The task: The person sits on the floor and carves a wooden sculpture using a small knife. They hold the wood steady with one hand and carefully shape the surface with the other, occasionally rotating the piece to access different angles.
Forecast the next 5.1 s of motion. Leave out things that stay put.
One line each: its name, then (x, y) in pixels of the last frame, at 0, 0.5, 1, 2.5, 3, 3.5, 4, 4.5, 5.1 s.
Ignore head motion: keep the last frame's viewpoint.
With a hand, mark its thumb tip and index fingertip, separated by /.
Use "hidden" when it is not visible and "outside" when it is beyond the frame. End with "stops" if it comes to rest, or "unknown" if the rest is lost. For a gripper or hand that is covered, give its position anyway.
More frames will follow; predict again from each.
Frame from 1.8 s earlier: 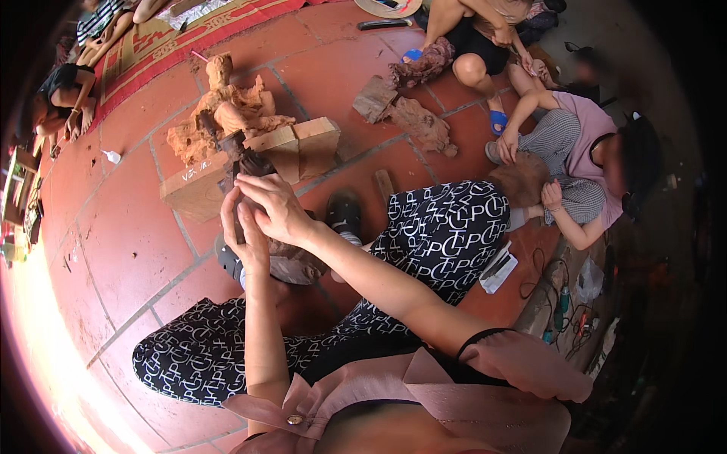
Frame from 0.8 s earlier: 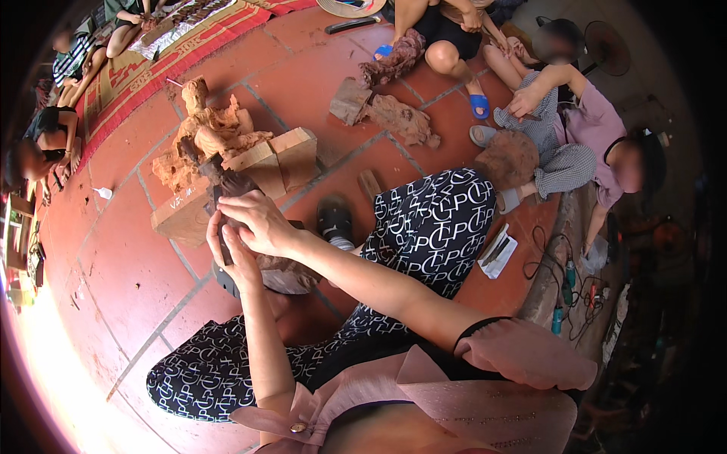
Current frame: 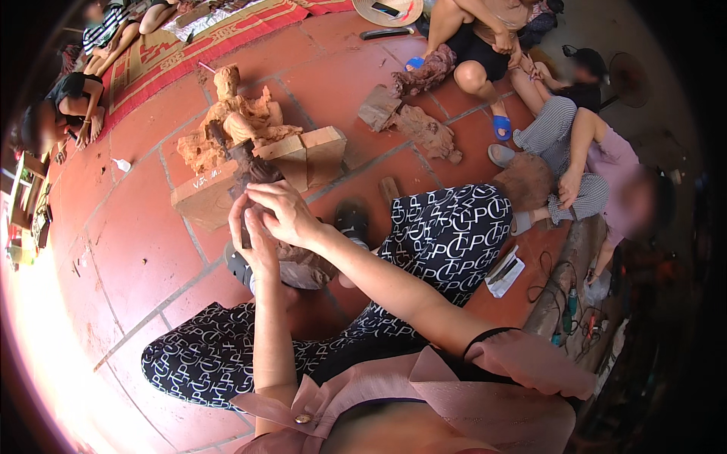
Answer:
flat metal carving knife: (245, 230) (267, 220) (289, 209) (289, 156) (279, 146) (265, 139) (271, 132) (272, 131) (257, 104)
left hand: (248, 212)/(246, 197) (260, 231)/(260, 221) (269, 209)/(260, 189) (304, 232)/(267, 226) stops
right hand: (264, 213)/(251, 192) (286, 223)/(274, 206) (303, 237)/(312, 234) (259, 164)/(261, 161) (256, 163)/(259, 156) (251, 161)/(258, 155) (254, 159)/(264, 154) (260, 159)/(266, 148) (237, 144)/(248, 135)

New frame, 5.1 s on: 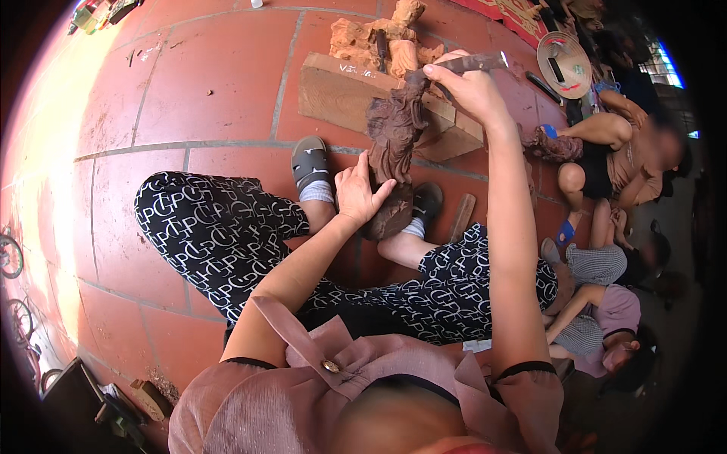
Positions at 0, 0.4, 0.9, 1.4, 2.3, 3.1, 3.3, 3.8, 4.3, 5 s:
flat metal carving knife: (470, 64) (433, 71) (438, 73) (436, 66) (444, 54) (446, 55) (447, 53) (439, 49) (445, 54) (452, 58)
left hand: (394, 184)/(363, 152) (396, 186)/(365, 153) (395, 186)/(363, 153) (392, 184)/(361, 150) (450, 66)/(434, 53) (449, 68)/(434, 55) (449, 66)/(434, 53) (442, 63)/(427, 53) (446, 75)/(436, 61) (455, 68)/(438, 64)
right hand: (427, 74)/(437, 75) (411, 92)/(421, 85) (413, 94)/(421, 84) (411, 88)/(418, 83) (413, 84)/(421, 70) (408, 86)/(425, 67) (407, 85)/(426, 68) (408, 81)/(424, 69) (412, 80)/(424, 75) (411, 84)/(421, 76)

